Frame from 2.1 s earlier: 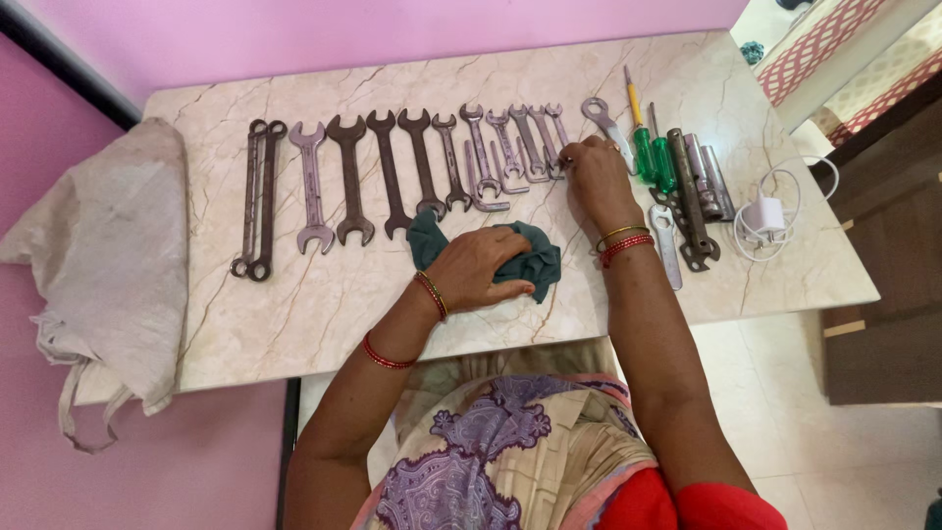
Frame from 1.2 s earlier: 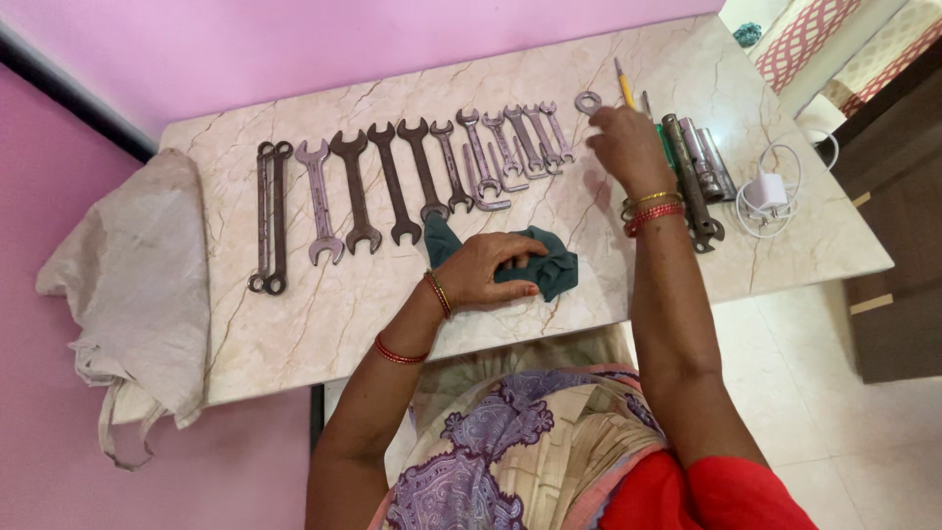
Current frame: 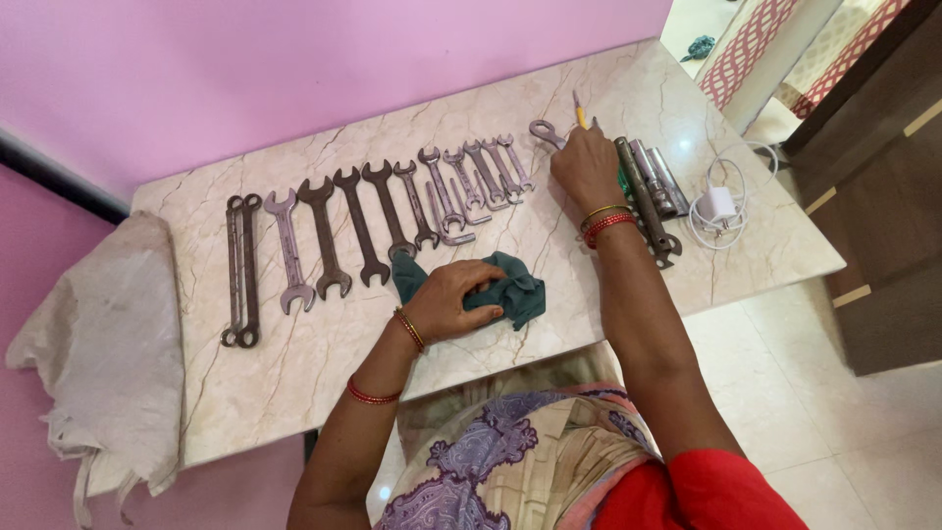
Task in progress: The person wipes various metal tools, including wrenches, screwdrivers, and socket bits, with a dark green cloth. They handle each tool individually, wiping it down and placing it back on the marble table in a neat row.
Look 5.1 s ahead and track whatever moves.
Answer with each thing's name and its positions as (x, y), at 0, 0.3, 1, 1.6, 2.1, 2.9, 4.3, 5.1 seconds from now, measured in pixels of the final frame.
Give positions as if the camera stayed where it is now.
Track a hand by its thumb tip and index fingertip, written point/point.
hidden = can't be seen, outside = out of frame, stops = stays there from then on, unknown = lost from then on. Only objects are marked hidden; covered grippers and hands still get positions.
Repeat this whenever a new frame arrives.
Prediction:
dark green cloth: (497, 291) (497, 291) (497, 291) (435, 307) (480, 282) (468, 263) (473, 262) (450, 275)
flat silver ring wrench: (556, 141) (499, 143) (364, 220) (309, 226) (350, 226) (419, 226) (435, 226) (402, 208)
left hand: (498, 315)/(500, 278) (470, 260)/(470, 240) (385, 225)/(409, 216) (326, 230)/(343, 215) (427, 260)/(428, 253) (412, 240)/(405, 235) (429, 250)/(421, 242) (406, 244)/(410, 230)
right hand: (567, 147)/(575, 146) (521, 158)/(520, 159) (408, 245)/(394, 219) (425, 308)/(434, 293) (417, 246)/(419, 226) (447, 215)/(437, 194) (459, 203)/(445, 184) (425, 220)/(404, 207)

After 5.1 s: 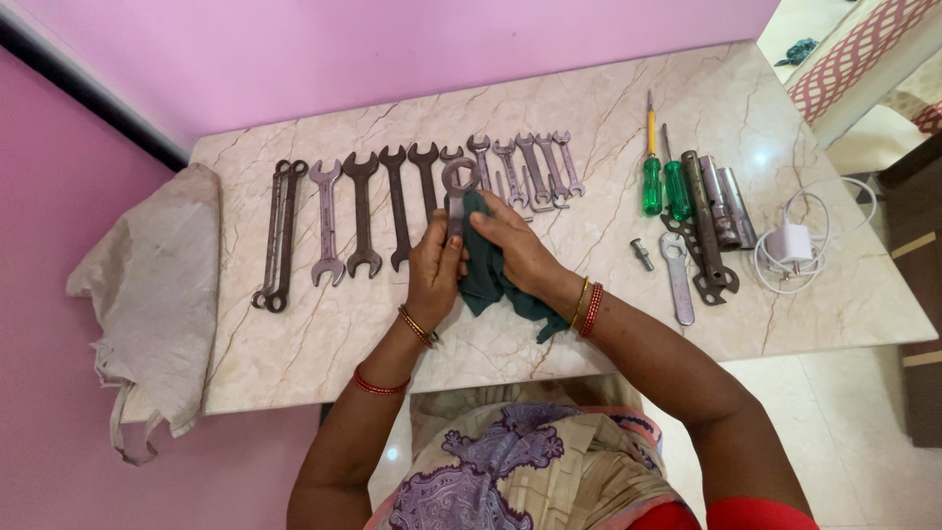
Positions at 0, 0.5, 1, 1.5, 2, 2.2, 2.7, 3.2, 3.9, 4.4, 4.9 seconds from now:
dark green cloth: (495, 274) (496, 275) (484, 268) (461, 267) (480, 271) (491, 271) (489, 286) (485, 289) (489, 289) (472, 289) (487, 288)
flat silver ring wrench: (458, 203) (447, 202) (411, 193) (449, 191) (469, 191) (483, 184) (431, 237) (428, 238) (431, 225) (417, 240) (423, 224)
left hand: (454, 237)/(460, 222) (457, 233)/(453, 232) (414, 227)/(428, 223) (420, 239)/(449, 231) (432, 240)/(450, 246) (452, 257)/(463, 242) (429, 228)/(428, 212) (427, 228)/(421, 208) (444, 229)/(433, 205) (421, 219)/(410, 212) (419, 215)/(420, 212)
right hand: (477, 215)/(457, 199) (470, 222)/(465, 220) (478, 236)/(464, 215) (456, 260)/(456, 248) (465, 233)/(456, 214) (482, 216)/(476, 206) (456, 238)/(439, 235) (453, 263)/(436, 233) (450, 262)/(436, 220) (441, 288)/(428, 227) (457, 260)/(434, 217)

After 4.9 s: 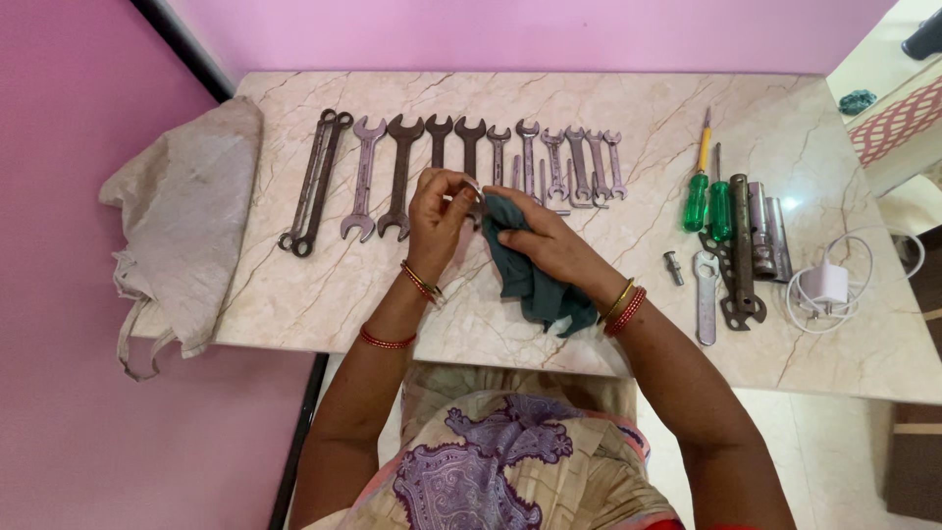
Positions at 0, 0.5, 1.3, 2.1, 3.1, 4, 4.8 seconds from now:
dark green cloth: (527, 271) (534, 273) (543, 276) (532, 287) (527, 279) (540, 299) (524, 297)
flat silver ring wrench: (475, 196) (490, 210) (464, 201) (482, 224) (465, 191) (458, 177) (482, 175)
left hand: (472, 186)/(473, 183) (483, 202)/(476, 210) (429, 184)/(445, 150) (487, 210)/(475, 210) (461, 187)/(464, 176) (467, 187)/(476, 195) (493, 203)/(480, 207)
right hand: (503, 238)/(487, 191) (502, 232)/(495, 227) (506, 227)/(501, 227) (486, 264)/(482, 240) (487, 233)/(489, 232) (482, 280)/(492, 265) (485, 252)/(485, 257)

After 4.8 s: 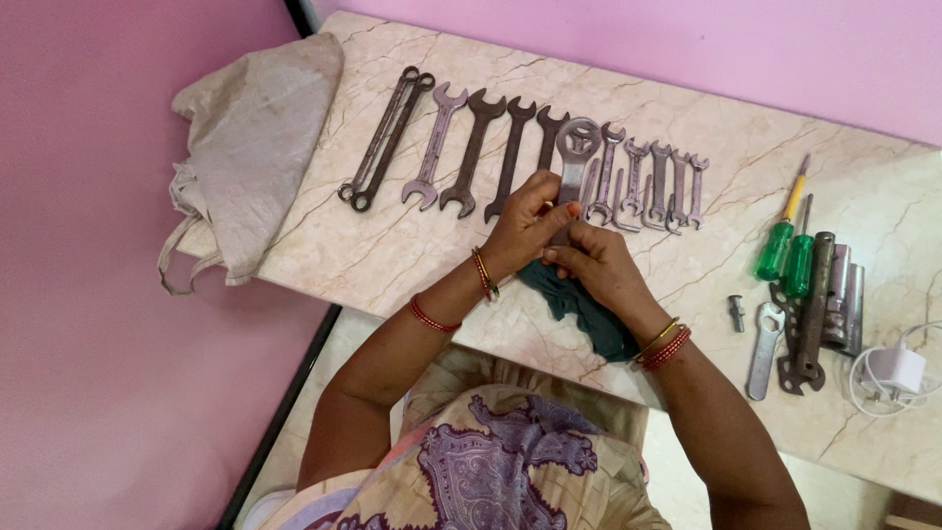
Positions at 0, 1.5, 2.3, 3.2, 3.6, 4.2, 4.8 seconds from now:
dark green cloth: (577, 306) (577, 306) (632, 331) stops
flat silver ring wrench: (573, 175) (589, 169) (753, 184) (744, 203) (737, 200) (740, 201) (747, 214)
left hand: (578, 206)/(561, 207) (581, 214)/(576, 198) (628, 324)/(633, 297) (628, 320)/(631, 295) (626, 320)/(631, 293) (629, 316)/(631, 291) (628, 302)/(632, 290)
right hand: (552, 253)/(551, 258) (565, 242)/(558, 230) (740, 222)/(750, 219) (726, 231)/(748, 227) (736, 227)/(736, 229) (737, 225)/(736, 219) (676, 246)/(682, 235)

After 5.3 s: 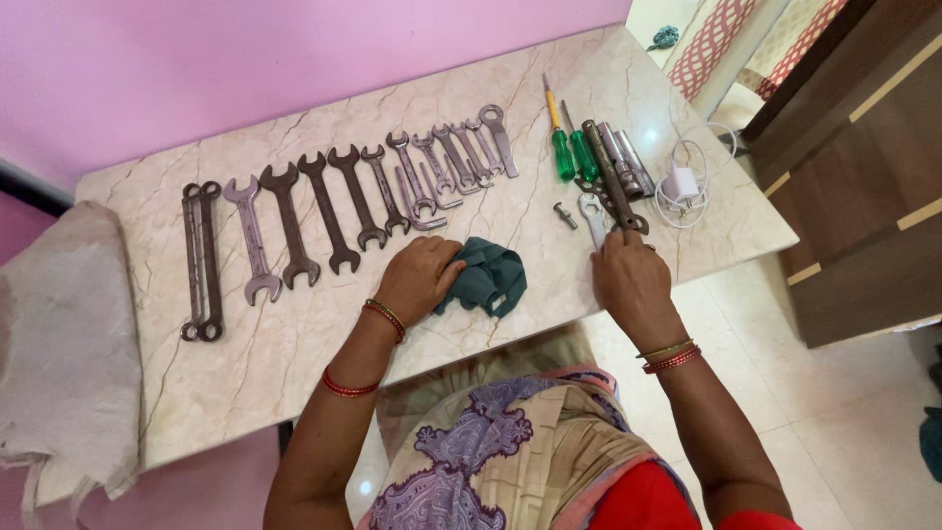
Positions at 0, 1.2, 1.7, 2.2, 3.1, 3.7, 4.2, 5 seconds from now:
dark green cloth: (483, 278) (454, 281) (454, 281) (454, 281) (454, 281) (454, 281) (445, 295) (420, 310)
flat silver open-jaw spanner: (598, 230) (608, 261) (610, 276) (428, 176) (379, 209) (387, 212) (373, 196) (352, 197)
right hand: (593, 256)/(614, 252) (620, 303)/(625, 273) (643, 302)/(638, 282) (473, 221)/(459, 202) (505, 166)/(499, 160) (512, 156)/(513, 156) (422, 282)/(423, 269) (383, 297)/(388, 286)

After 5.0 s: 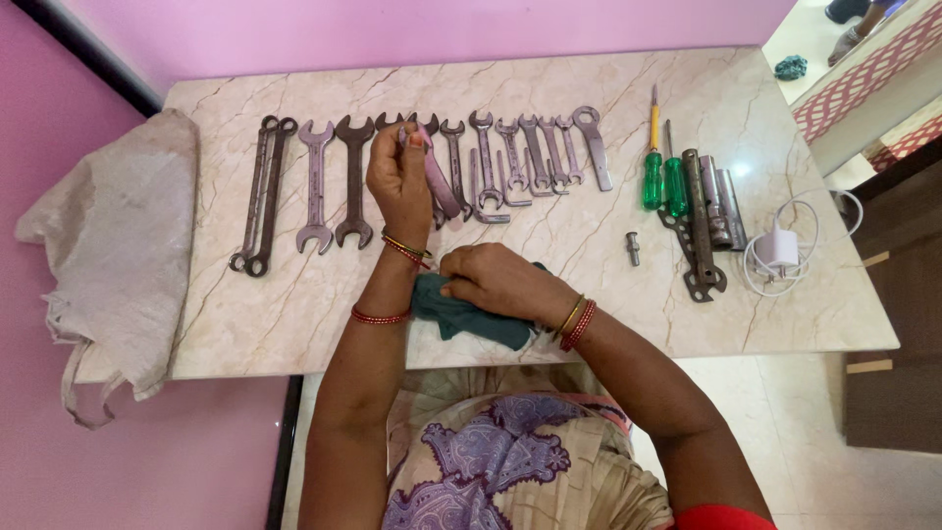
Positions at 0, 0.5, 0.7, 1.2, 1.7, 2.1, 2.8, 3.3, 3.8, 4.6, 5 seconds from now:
dark green cloth: (477, 312) (513, 242) (505, 250) (514, 255) (509, 263) (501, 271) (513, 265) (509, 265) (502, 273) (514, 260) (548, 240)
flat silver open-jaw spanner: (436, 177) (467, 155) (478, 165) (504, 166) (501, 175) (473, 179) (507, 176) (481, 217) (485, 180) (492, 180) (514, 181)
left hand: (414, 135)/(419, 134) (469, 153)/(469, 147) (488, 162)/(486, 154) (502, 170)/(501, 164) (497, 177)/(497, 174) (460, 148)/(466, 145) (502, 178)/(513, 138) (498, 175)/(496, 169) (468, 158)/(471, 154) (476, 167)/(479, 141) (482, 181)/(494, 157)
right hand: (445, 293)/(452, 281) (522, 197)/(527, 199) (495, 214)/(509, 185) (507, 202)/(502, 182) (497, 211)/(499, 201) (486, 224)/(490, 204) (492, 220)/(496, 199) (494, 216)/(499, 196) (511, 221)/(507, 184) (499, 211)/(503, 201) (543, 176)/(551, 162)

